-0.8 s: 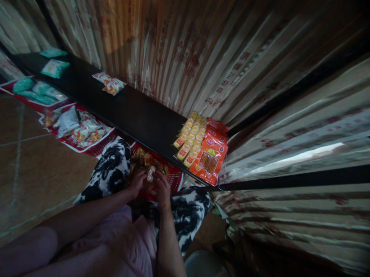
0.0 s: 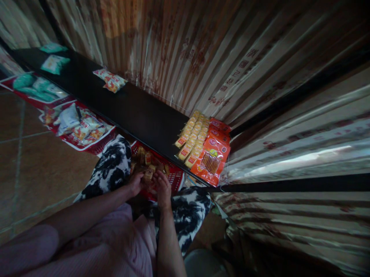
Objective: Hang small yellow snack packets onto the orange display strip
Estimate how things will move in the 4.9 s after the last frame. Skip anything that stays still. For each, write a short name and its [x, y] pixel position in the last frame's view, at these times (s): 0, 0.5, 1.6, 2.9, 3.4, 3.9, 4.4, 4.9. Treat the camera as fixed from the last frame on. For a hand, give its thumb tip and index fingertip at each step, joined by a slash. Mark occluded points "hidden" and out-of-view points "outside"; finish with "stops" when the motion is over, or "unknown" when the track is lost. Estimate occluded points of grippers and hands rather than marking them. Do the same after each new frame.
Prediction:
small yellow snack packet: [149, 174] [150, 171] [156, 171] [176, 143] [177, 146] [179, 147] [181, 142] [181, 144]
left hand: [146, 175]/[149, 171] [149, 172]/[149, 171] [150, 176]/[152, 170] [172, 148]/[173, 144] [175, 148]/[177, 147] [175, 148]/[178, 147] [181, 142]/[181, 134] [187, 149]/[186, 136]
right hand: [159, 178]/[158, 172] [155, 178]/[154, 173] [157, 178]/[158, 172] [172, 158]/[172, 148] [174, 158]/[173, 149] [182, 162]/[181, 152] [195, 154]/[201, 148] [191, 152]/[200, 144]

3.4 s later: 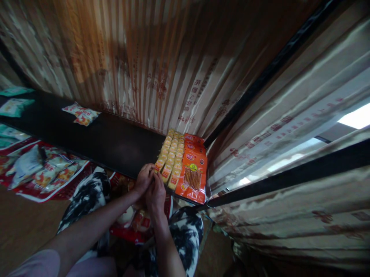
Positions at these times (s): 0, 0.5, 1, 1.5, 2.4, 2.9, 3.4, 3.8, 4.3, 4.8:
left hand: [154, 171]/[156, 169] [154, 171]/[157, 170] [159, 164]/[158, 156] [166, 170]/[163, 157] [156, 148]/[159, 145] [164, 138]/[165, 137] [163, 136]/[166, 136] [168, 131]/[173, 135] unknown
right hand: [154, 183]/[152, 173] [161, 186]/[160, 175] [174, 174]/[179, 166] [171, 172]/[177, 163] [178, 167]/[183, 158] [180, 148]/[183, 141] [178, 146]/[179, 140] [178, 145]/[179, 140] unknown

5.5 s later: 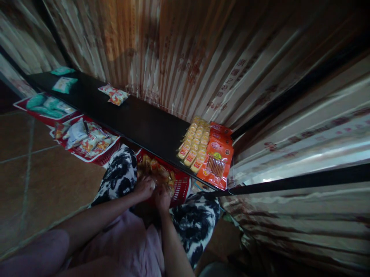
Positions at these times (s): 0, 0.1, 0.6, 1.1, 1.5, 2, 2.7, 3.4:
small yellow snack packet: hidden hidden hidden [162, 188] [159, 184] [155, 178] [151, 179] [152, 181]
left hand: [151, 187]/[154, 182] [151, 185]/[155, 181] [155, 188]/[160, 182] [161, 195]/[164, 184] [153, 187]/[160, 182] [151, 181]/[152, 173] stops
right hand: [160, 190]/[159, 185] [161, 188]/[162, 183] [164, 184]/[163, 183] [169, 184]/[167, 182] [165, 184]/[163, 181] [160, 185]/[160, 181] [154, 188]/[153, 187] [155, 187]/[156, 183]

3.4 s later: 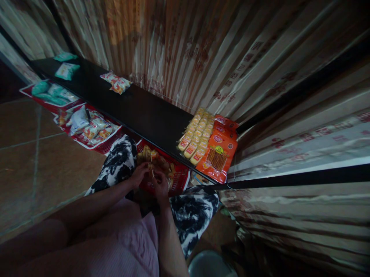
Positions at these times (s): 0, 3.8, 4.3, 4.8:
small yellow snack packet: [151, 171] [161, 176] [165, 168] [158, 158]
left hand: [151, 170]/[151, 164] [155, 177]/[158, 176] [158, 169]/[161, 167] [152, 163]/[155, 159]
right hand: [154, 178]/[155, 173] [162, 181]/[164, 175] [163, 174]/[162, 169] unknown

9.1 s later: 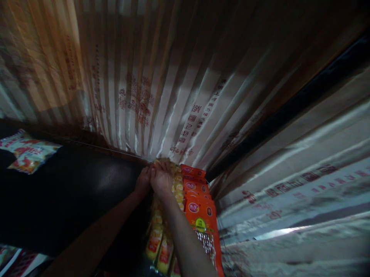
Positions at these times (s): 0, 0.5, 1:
right hand: [154, 169]/[154, 163] [158, 170]/[161, 164] [166, 172]/[167, 166]

